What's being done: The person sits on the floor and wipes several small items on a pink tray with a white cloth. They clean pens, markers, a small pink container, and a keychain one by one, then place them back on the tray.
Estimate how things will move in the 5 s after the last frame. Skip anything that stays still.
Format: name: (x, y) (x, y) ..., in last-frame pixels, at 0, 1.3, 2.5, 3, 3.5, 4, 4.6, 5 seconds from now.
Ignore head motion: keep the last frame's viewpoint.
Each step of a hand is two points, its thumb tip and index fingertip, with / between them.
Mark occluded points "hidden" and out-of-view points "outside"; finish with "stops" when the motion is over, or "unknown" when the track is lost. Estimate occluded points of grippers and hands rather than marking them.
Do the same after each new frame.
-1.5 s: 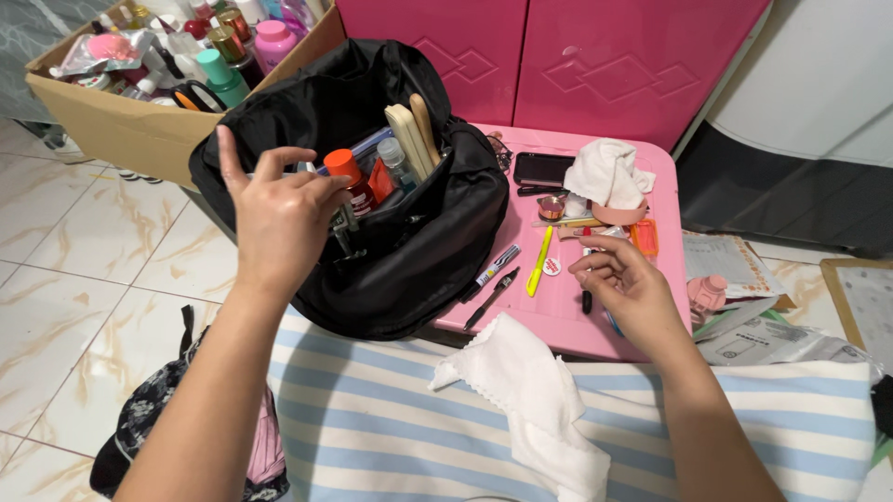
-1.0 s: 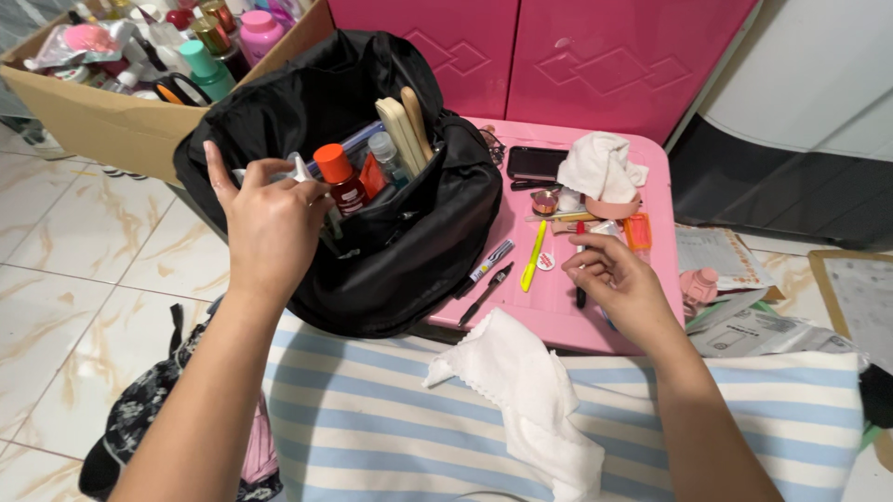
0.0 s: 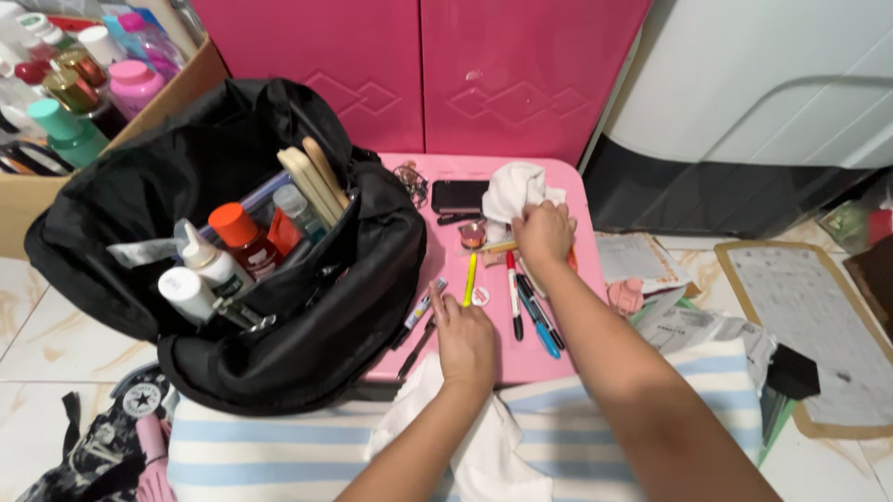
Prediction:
white wiping cloth: (516, 191) (539, 302) (501, 366) (672, 292) (679, 292) (568, 328) (591, 319) (576, 326)
yellow highlighter: (470, 279) (522, 327) (460, 285) (467, 318) (475, 361) stops
white marker with red cap: (513, 294) (513, 294) (513, 294) (513, 294) (524, 286) (550, 240) (581, 300) (578, 287)
left hand: (471, 324)/(462, 317) (508, 371)/(503, 350) (425, 234)/(416, 220) (466, 311)/(463, 313) (520, 324)/(511, 317) (527, 314)/(517, 301) (553, 350)/(546, 323) (537, 343)/(536, 319)
right hand: (515, 220)/(527, 217) (554, 258)/(554, 241) (502, 325)/(504, 311) (721, 234)/(722, 227) (719, 239)/(722, 228) (547, 293)/(547, 276) (589, 261)/(594, 245) (583, 269)/(585, 254)

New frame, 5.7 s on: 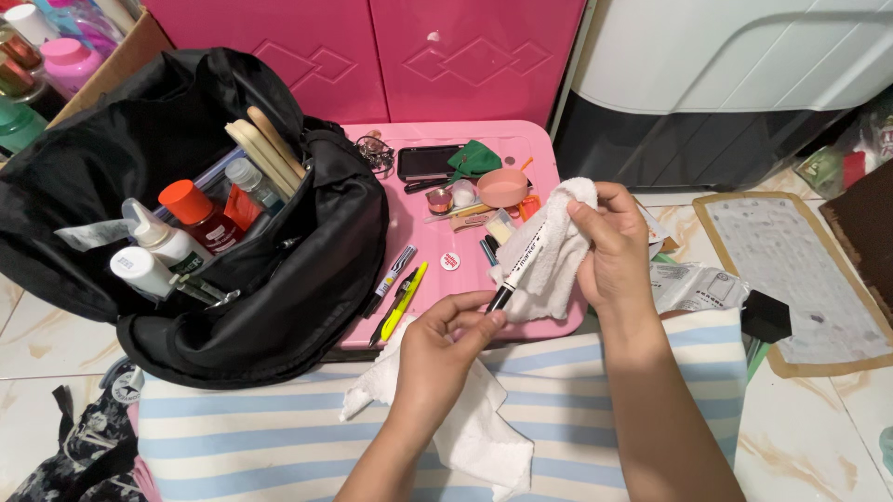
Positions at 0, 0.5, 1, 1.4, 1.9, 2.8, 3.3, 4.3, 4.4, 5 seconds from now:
white wiping cloth: (553, 255) (508, 283) (520, 243) (548, 251) (655, 207) (570, 241) (524, 268) (484, 283) (483, 287) (479, 295)
white marker with red cap: (522, 265) (526, 194) (523, 208) (515, 257) (427, 269) (444, 261) stops
blue pen: (488, 252) (488, 252) (488, 252) (488, 252) (488, 252) (468, 254) (523, 259) (496, 207) (486, 216) (449, 211)
left hand: (499, 319)/(495, 300) (496, 278)/(485, 262) (498, 286)/(497, 286) (485, 302)/(477, 285) (417, 299)/(408, 299) (456, 289)/(445, 286) (499, 306)/(491, 287) (464, 252)/(447, 250) (456, 216)/(440, 195) (460, 197)/(444, 205)
right hand: (575, 204)/(580, 191) (517, 246)/(524, 228) (532, 228)/(538, 210) (580, 205)/(594, 193) (707, 171)/(712, 153) (591, 201)/(589, 182) (542, 222)/(534, 189) (498, 245)/(506, 226) (499, 249)/(504, 229) (475, 268)/(482, 243)

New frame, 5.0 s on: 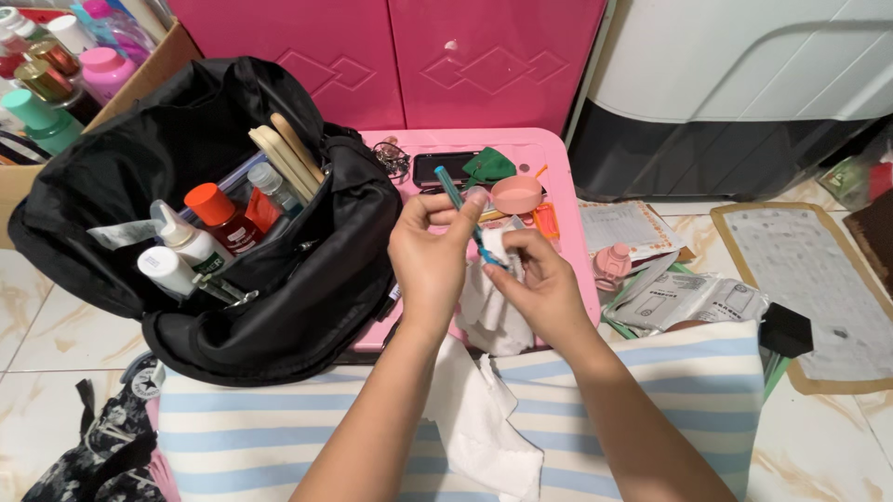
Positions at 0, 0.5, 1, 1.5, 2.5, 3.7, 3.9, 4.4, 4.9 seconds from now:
white wiping cloth: (493, 300) (599, 244) (632, 230) (572, 259) (530, 304) (533, 288) (530, 296) (538, 272) (666, 233)
blue pen: (466, 216) (462, 241) (486, 271) stops
black marker with white label: (505, 267) (505, 267) (505, 267) (501, 260) (509, 250) (528, 243) (518, 237) (519, 251) (445, 273)
left hand: (475, 203)/(459, 210) (480, 255)/(451, 244) (506, 304)/(484, 285) (484, 298)/(479, 301) (493, 288)/(513, 292) (514, 300)/(500, 294) (509, 293)/(493, 285) (499, 304)/(491, 293) (441, 312)/(419, 307)
right hand: (489, 273)/(496, 249) (670, 203)/(660, 169) (685, 193)/(691, 161) (596, 215)/(596, 193) (506, 271)/(500, 259) (521, 242)/(521, 229) (510, 254)/(510, 241) (549, 226)/(552, 214) (724, 189)/(728, 176)

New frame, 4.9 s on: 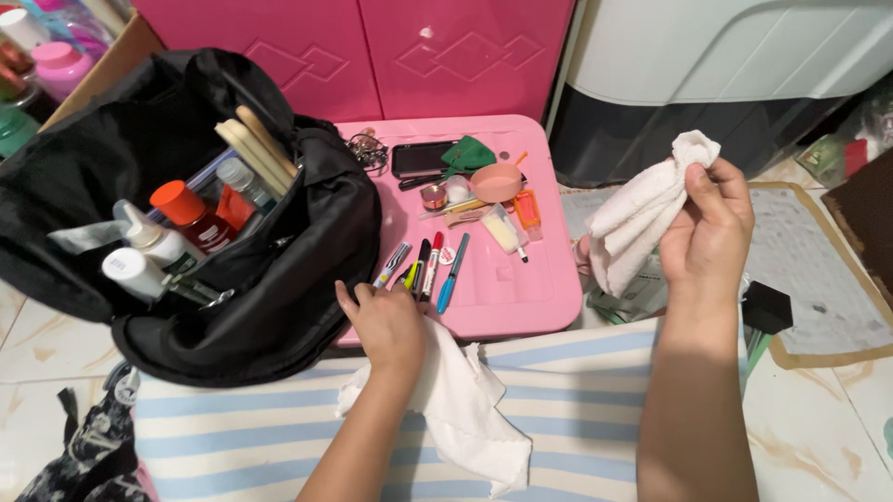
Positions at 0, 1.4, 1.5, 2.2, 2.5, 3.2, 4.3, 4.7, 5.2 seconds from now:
white wiping cloth: (642, 216) (501, 274) (514, 266) (488, 281) (488, 295) (488, 284) (594, 227) (592, 231) (573, 236)
slim cream eyebrow razor: hidden (504, 192) (505, 238) (489, 202) (472, 220) (437, 158) (434, 261) (433, 286) (433, 286)
thin black cosmetic pencil: (420, 181) (420, 181) (420, 181) (420, 181) (420, 181) (420, 181) (420, 181) (452, 192) (493, 205)
left hand: (422, 308)/(399, 303) (487, 264)/(480, 257) (495, 281)/(487, 272) (449, 237)/(435, 239) (471, 210)/(467, 209) (442, 211)/(435, 200) (443, 247)/(437, 245) (420, 191)/(412, 185) (428, 169)/(418, 175)
right hand: (697, 170)/(700, 156) (490, 234)/(490, 219) (511, 219)/(513, 204) (497, 259)/(493, 246) (483, 279)/(477, 268) (504, 250)/(500, 241) (639, 183)/(647, 170) (641, 185)/(646, 172) (609, 192)/(613, 179)

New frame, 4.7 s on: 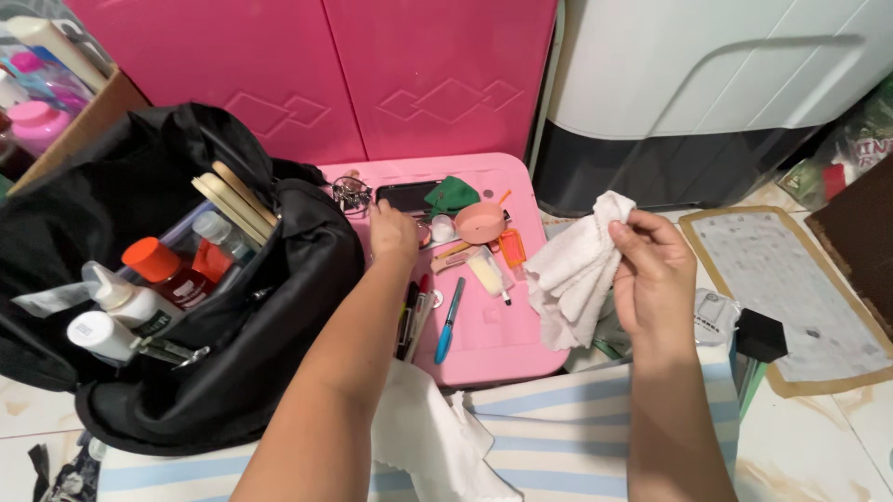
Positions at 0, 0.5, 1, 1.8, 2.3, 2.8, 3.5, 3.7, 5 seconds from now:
white wiping cloth: (575, 275) (557, 280) (505, 295) (509, 298) (531, 298) (592, 278) (580, 275) (567, 280) (492, 291)
thin black cosmetic pencil: (430, 242) (472, 254) (515, 267) (506, 284) (511, 322) (392, 305) stops
pink strap keychain: (451, 261) (451, 261) (451, 261) (451, 261) (451, 261) (451, 261) (455, 250) (460, 239) (519, 235)
left hand: (407, 229)/(400, 223) (412, 214)/(403, 219) (502, 325)/(495, 306) (505, 338)/(488, 324) (490, 381)/(481, 369) (400, 342)/(374, 340) (435, 240)/(429, 234) (443, 220)/(437, 209) (495, 315)/(482, 311)
right hand: (621, 230)/(625, 217) (590, 236)/(593, 223) (509, 271)/(510, 260) (518, 261)/(520, 248) (555, 246)/(559, 235) (649, 224)/(658, 216) (608, 235)/(612, 224) (584, 241)/(588, 230) (523, 260)/(530, 250)

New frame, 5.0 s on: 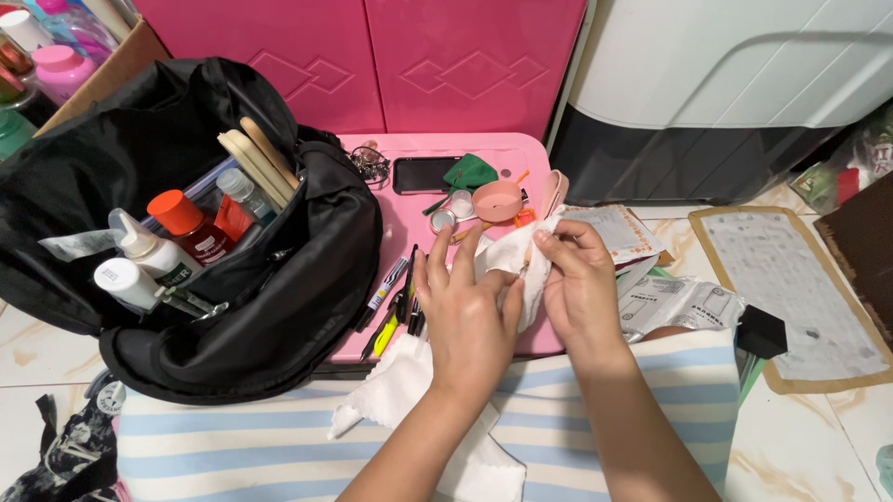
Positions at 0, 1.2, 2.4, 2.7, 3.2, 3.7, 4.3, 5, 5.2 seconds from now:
white wiping cloth: (513, 265) (502, 297) (498, 300) (513, 277) (492, 314) (494, 311) (489, 322) stops
pink strap keychain: (550, 206) (468, 258) (462, 249) (438, 270) (471, 294) (477, 306) (475, 302) (491, 307) (494, 307)
left hand: (519, 287)/(506, 282) (406, 229)/(404, 239) (417, 225)/(408, 220) (409, 229)/(409, 219) (450, 243)/(450, 239) (461, 248)/(459, 238) (450, 250)/(450, 245) (471, 260)/(462, 258) (476, 265)/(467, 260)
right hand: (547, 236)/(554, 226) (527, 260)/(532, 250) (519, 265)/(518, 252) (560, 235)/(552, 222) (510, 276)/(509, 268) (500, 277)/(492, 267) (490, 293)/(471, 284) (490, 283)/(476, 282) (495, 275)/(477, 279)

